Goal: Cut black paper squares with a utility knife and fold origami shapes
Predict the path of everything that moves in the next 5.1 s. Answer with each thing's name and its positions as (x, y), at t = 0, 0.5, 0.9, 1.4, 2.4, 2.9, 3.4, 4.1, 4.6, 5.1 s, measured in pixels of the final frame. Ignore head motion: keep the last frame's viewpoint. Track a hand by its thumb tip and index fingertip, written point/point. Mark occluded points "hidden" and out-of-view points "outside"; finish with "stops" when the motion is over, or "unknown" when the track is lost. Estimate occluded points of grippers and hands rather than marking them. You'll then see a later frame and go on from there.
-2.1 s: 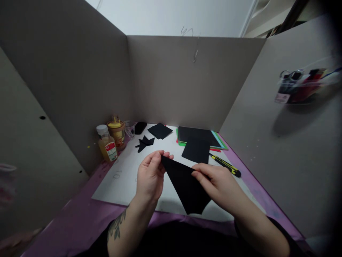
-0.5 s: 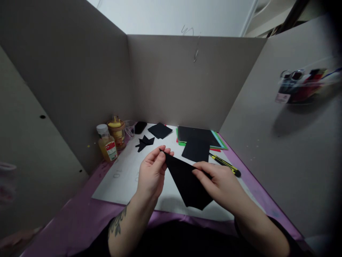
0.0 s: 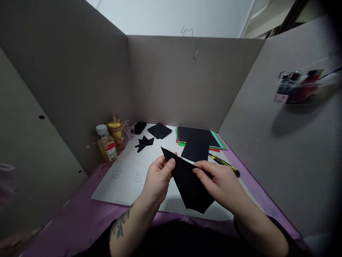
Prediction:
folded black paper sheet: (189, 183) (188, 181) (187, 181) (187, 181) (188, 180) (188, 162) (187, 158) (185, 163) (183, 166) (175, 166)
left hand: (176, 158)/(176, 154) (175, 157)/(175, 154) (174, 157)/(175, 153) (174, 156)/(174, 153) (157, 142)/(159, 141) (187, 167)/(186, 164) (177, 162)/(176, 165) (178, 167)/(177, 165) (178, 171)/(177, 169) (179, 168)/(174, 161)
right hand: (196, 169)/(192, 171) (192, 170)/(192, 171) (194, 169)/(193, 174) (195, 168)/(193, 175) (192, 164)/(193, 172) (193, 146)/(195, 153) (197, 148)/(199, 154) (192, 165)/(194, 160) (190, 166)/(193, 164) (188, 166)/(186, 164)

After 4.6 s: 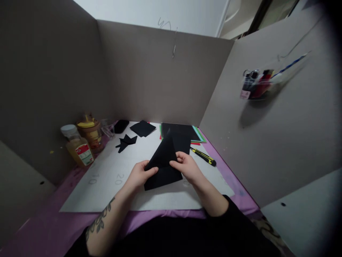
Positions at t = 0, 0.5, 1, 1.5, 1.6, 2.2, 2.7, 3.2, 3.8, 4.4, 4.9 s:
folded black paper sheet: (164, 163) (154, 164) (152, 164) (153, 164) (152, 165) (153, 165) (153, 165) (155, 169) (157, 173) (160, 171) (158, 174)
left hand: (159, 169)/(158, 167) (158, 167)/(154, 160) (157, 165)/(151, 159) (158, 166)/(152, 161) (158, 167)/(152, 162) (159, 168)/(153, 161) (160, 168)/(154, 160) (157, 164)/(154, 159) (129, 148)/(135, 146) (144, 157)/(147, 153) (133, 148)/(136, 149)
right hand: (170, 162)/(173, 160) (166, 163)/(165, 162) (166, 161)/(167, 163) (164, 162)/(167, 165) (164, 163)/(167, 166) (165, 162)/(168, 167) (165, 161)/(168, 167) (165, 162)/(166, 167) (167, 169)/(167, 174) (170, 166)/(168, 166) (170, 166)/(172, 174)

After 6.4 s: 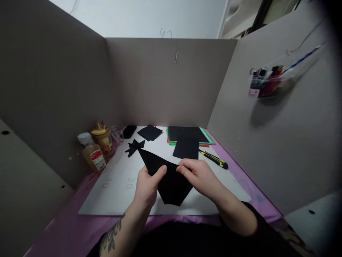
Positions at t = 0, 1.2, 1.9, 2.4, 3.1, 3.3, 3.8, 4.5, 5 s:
folded black paper sheet: (168, 178) (170, 180) (169, 181) (169, 180) (169, 177) (174, 170) (172, 166) stops
left hand: (165, 166)/(162, 160) (139, 157)/(143, 154) (139, 159)/(141, 157) (139, 157)/(140, 155) (176, 183)/(171, 171) (174, 180)/(170, 170) (161, 172)/(161, 172) (163, 176)/(165, 169) (158, 174)/(160, 168)
right hand: (178, 167)/(179, 175) (182, 170)/(182, 176) (182, 170)/(182, 176) (182, 170)/(181, 176) (181, 166)/(181, 174) (184, 159)/(185, 166) (184, 164)/(189, 170) (179, 165)/(185, 170) (180, 165)/(187, 171)

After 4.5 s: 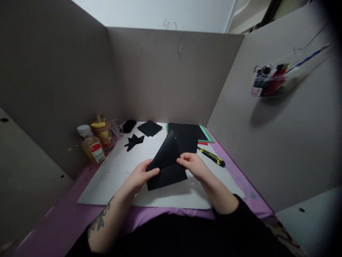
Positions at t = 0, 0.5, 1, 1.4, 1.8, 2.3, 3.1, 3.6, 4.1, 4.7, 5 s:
folded black paper sheet: (167, 164) (168, 162) (167, 163) (167, 165) (178, 172) (168, 163) (161, 166) (165, 172) (166, 173) (166, 173) (166, 176)
left hand: (161, 170)/(163, 163) (156, 168)/(158, 163) (156, 167)/(157, 162) (155, 170)/(157, 161) (151, 173)/(154, 167) (162, 176)/(161, 166) (165, 173)/(162, 165) (161, 170)/(165, 166) (167, 177)/(166, 170) stops
right hand: (177, 160)/(183, 165) (178, 160)/(184, 166) (178, 164)/(183, 168) (178, 165)/(181, 168) (184, 168)/(182, 164) (178, 157)/(180, 161) (169, 163)/(170, 158) (173, 160)/(174, 163) (174, 160)/(174, 163) (175, 161)/(173, 158) (173, 162)/(173, 160)

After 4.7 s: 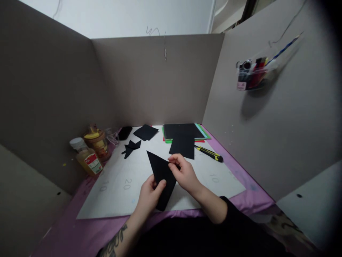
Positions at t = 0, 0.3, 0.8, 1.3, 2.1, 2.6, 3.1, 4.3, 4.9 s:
folded black paper sheet: (164, 177) (164, 180) (166, 167) (166, 162) (164, 170) (161, 170) (159, 170) (162, 157) (160, 154)
left hand: (165, 181)/(165, 175) (163, 181)/(164, 174) (169, 187)/(163, 175) (162, 176)/(158, 172) (163, 178)/(163, 168) (157, 179)/(143, 159) (146, 170)/(151, 172) unknown
right hand: (171, 164)/(169, 161) (170, 165)/(169, 163) (176, 156)/(177, 154) (179, 154)/(181, 154) (172, 158)/(175, 156) (172, 171)/(168, 157) (170, 169)/(168, 163) (176, 171)/(175, 169) (176, 167)/(182, 170)

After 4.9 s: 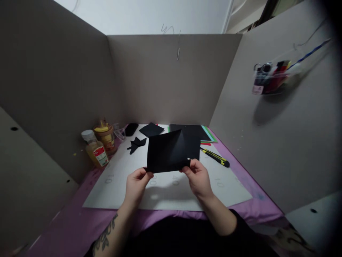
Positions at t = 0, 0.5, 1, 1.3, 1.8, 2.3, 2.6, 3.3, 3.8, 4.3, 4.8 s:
folded black paper sheet: (167, 152) (166, 152) (165, 152) (163, 147) (157, 146) (148, 141) (163, 150) stops
left hand: (152, 173)/(151, 175) (151, 167)/(148, 175) (154, 166)/(150, 173) (160, 159)/(156, 155) (155, 156)/(153, 155) (148, 152)/(145, 151) (158, 157)/(156, 157) (154, 154)/(154, 159) (155, 155)/(155, 159) (154, 154)/(152, 159) (154, 155)/(151, 160)
right hand: (182, 167)/(187, 170) (184, 163)/(189, 170) (182, 161)/(188, 162) (176, 152)/(180, 151) (168, 147)/(173, 148) (166, 146)/(165, 143) (172, 151)/(172, 152) (172, 152)/(173, 155) (172, 153)/(174, 157) (172, 152)/(177, 150) (172, 153)/(176, 149)

